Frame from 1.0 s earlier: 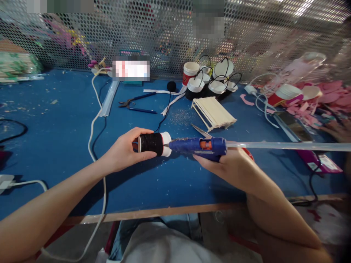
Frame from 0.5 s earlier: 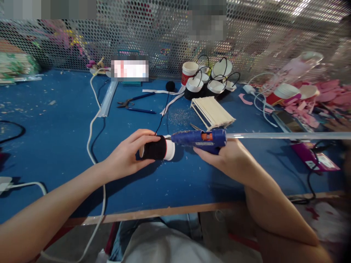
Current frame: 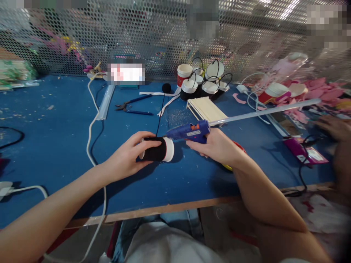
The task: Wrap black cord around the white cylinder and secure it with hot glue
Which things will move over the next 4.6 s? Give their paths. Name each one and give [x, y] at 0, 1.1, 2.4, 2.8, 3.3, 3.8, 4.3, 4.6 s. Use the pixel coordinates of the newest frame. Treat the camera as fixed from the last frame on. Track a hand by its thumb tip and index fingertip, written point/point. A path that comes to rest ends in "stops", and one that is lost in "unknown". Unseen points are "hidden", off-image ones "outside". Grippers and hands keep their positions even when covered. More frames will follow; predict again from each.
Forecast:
white paper cup wrapped in black cord: [157, 149] [158, 150] [161, 156] [161, 152] [156, 149] [157, 152] [163, 163] [159, 153]
blue hot glue gun: [192, 132] [211, 111] [211, 111] [211, 111] [211, 111] [211, 111] [211, 111] [207, 105]
black cord with its ball: [161, 112] [161, 112] [168, 119] [167, 117] [164, 117] [163, 118] [161, 119] [158, 110]
left hand: [152, 158]/[159, 143] [156, 162]/[159, 139] [158, 168]/[161, 143] [156, 164]/[162, 144] [157, 156]/[154, 137] [157, 164]/[158, 140] [160, 175]/[167, 150] [157, 164]/[161, 143]

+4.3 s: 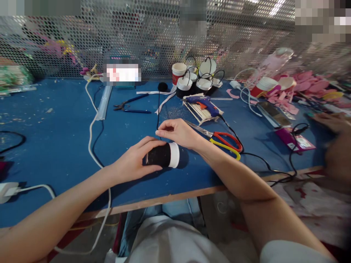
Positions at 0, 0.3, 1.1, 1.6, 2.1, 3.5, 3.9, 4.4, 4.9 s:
white paper cup wrapped in black cord: [162, 156] [158, 147] [154, 139] [150, 136] [150, 136] [152, 138] [155, 140] [153, 138] [151, 137]
blue hot glue gun: [205, 104] [200, 100] [196, 102] [189, 127] [189, 131] [192, 129] [193, 127] [193, 128] [192, 133]
black cord with its ball: [159, 114] [155, 106] stops
left hand: [161, 167]/[166, 144] [157, 158]/[160, 138] [153, 149]/[155, 131] [151, 147]/[149, 126] [152, 147]/[150, 127] [149, 145]/[155, 134] [149, 147]/[156, 138] [150, 146]/[155, 135] [151, 148]/[152, 130]
right hand: [157, 132]/[160, 134] [202, 97]/[198, 99] [196, 115]/[197, 111] [184, 136]/[185, 135] [187, 139]/[187, 138] [192, 139]/[189, 140] [192, 136]/[191, 138] [192, 136]/[191, 139] [200, 140]/[190, 145]

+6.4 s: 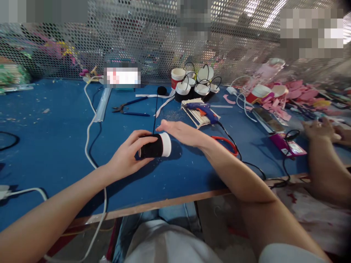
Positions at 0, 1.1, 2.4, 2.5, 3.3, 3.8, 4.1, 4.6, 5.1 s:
white paper cup wrapped in black cord: [155, 145] [159, 153] [157, 149] [156, 148] [163, 161] [157, 151] [156, 147] [153, 144] [153, 142]
blue hot glue gun: [204, 111] [204, 111] [204, 111] [204, 111] [204, 111] [203, 109] [205, 102] [193, 126] [191, 133]
black cord with its ball: [156, 113] [167, 116] [162, 116] [161, 116] [160, 119] [163, 114] stops
left hand: [152, 156]/[158, 140] [157, 166]/[160, 143] [157, 160]/[152, 135] [157, 156]/[153, 138] [162, 173]/[166, 148] [155, 161]/[159, 141] [155, 157]/[157, 138] [150, 153]/[155, 138] [150, 151]/[155, 138]
right hand: [161, 123]/[158, 135] [163, 124]/[170, 130] [159, 132]/[165, 137] [158, 134]/[163, 139] [150, 137]/[157, 141] [206, 115]/[208, 116] [207, 114]/[212, 105] [185, 137]/[187, 137] [186, 141]/[184, 138]

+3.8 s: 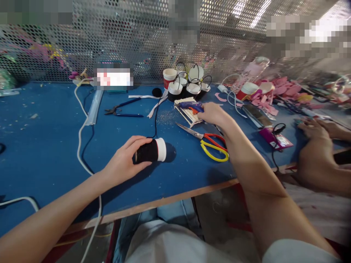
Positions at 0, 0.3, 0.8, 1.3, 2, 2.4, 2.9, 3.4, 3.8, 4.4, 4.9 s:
white paper cup wrapped in black cord: [150, 151] [149, 147] [146, 144] [146, 143] [146, 142] [145, 142] [144, 142] [144, 143] [148, 145] [146, 144] [144, 142]
blue hot glue gun: [194, 107] [196, 100] [183, 124] [182, 131] [183, 135] [182, 138] [181, 141] [182, 139] [182, 135] [182, 138] [181, 141]
left hand: [149, 161]/[152, 141] [149, 157]/[150, 138] [144, 153]/[148, 138] [144, 152]/[148, 138] [144, 152]/[148, 136] [144, 152]/[147, 134] [146, 152]/[144, 132] [145, 153]/[146, 134] [145, 153]/[151, 140] [145, 152]/[148, 137] [146, 152]/[143, 133]
right hand: [198, 113]/[200, 114] [199, 112]/[203, 103] [177, 135]/[179, 135] [178, 140]/[177, 137] [181, 142]/[180, 145] [181, 145]/[178, 148] [182, 147]/[179, 150] [182, 145]/[180, 149] [182, 142]/[179, 144] unknown

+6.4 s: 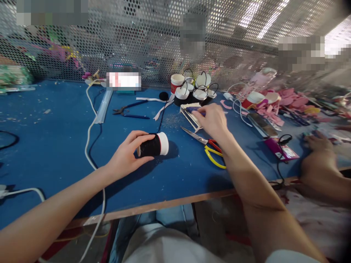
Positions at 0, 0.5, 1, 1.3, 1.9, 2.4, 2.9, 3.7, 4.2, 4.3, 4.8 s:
white paper cup wrapped in black cord: [153, 145] [161, 154] [160, 158] [161, 160] [163, 158] [160, 149] [158, 152] [160, 152] [159, 152] [159, 152] [156, 148]
black cord with its ball: [163, 115] [164, 118] [177, 120] [173, 121] [169, 120] [169, 118] [165, 119] stops
left hand: [152, 155]/[155, 137] [154, 162]/[165, 153] [157, 169]/[160, 146] [158, 172]/[161, 147] [156, 169]/[164, 151] [157, 167]/[158, 137] [159, 165]/[159, 142] [158, 164]/[159, 143] [158, 163]/[159, 143] [158, 163]/[159, 142] [157, 159]/[156, 139]
right hand: [191, 113]/[194, 116] [159, 137]/[156, 140] [173, 124]/[176, 130] [168, 127]/[172, 133] [164, 137]/[170, 141] [166, 135]/[170, 139] [163, 140]/[166, 143] [164, 137]/[165, 139] [164, 137]/[166, 139] [164, 136]/[167, 138] [170, 128]/[168, 133]

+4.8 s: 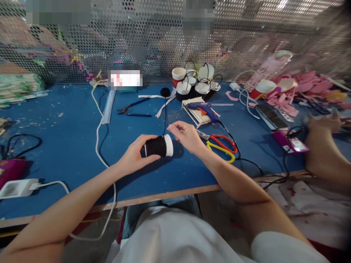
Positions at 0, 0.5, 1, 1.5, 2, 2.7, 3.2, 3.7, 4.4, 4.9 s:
white paper cup wrapped in black cord: [158, 146] [151, 144] [148, 139] [144, 135] [142, 125] [146, 125] [146, 126] [145, 126] [147, 131] [146, 131]
scissors with red and yellow handles: [214, 142] [214, 142] [208, 138] [196, 134] [179, 131] [177, 131] [178, 135] stops
black cord with its ball: [166, 116] [164, 106] stops
left hand: [159, 156]/[157, 137] [155, 154]/[153, 130] [151, 144]/[147, 128] [146, 135]/[142, 124] [143, 125]/[140, 116] [152, 130]/[145, 117] [151, 131]/[145, 117] [150, 130]/[144, 117] [151, 134]/[148, 119] [145, 127]/[151, 122]
right hand: [169, 127]/[168, 131] [162, 140]/[164, 145] [218, 146]/[212, 135] [194, 143]/[190, 132] [170, 152]/[174, 126] [169, 150]/[174, 129] [169, 144]/[172, 133] [170, 144]/[173, 134] [168, 150]/[172, 135] [169, 147]/[174, 137]

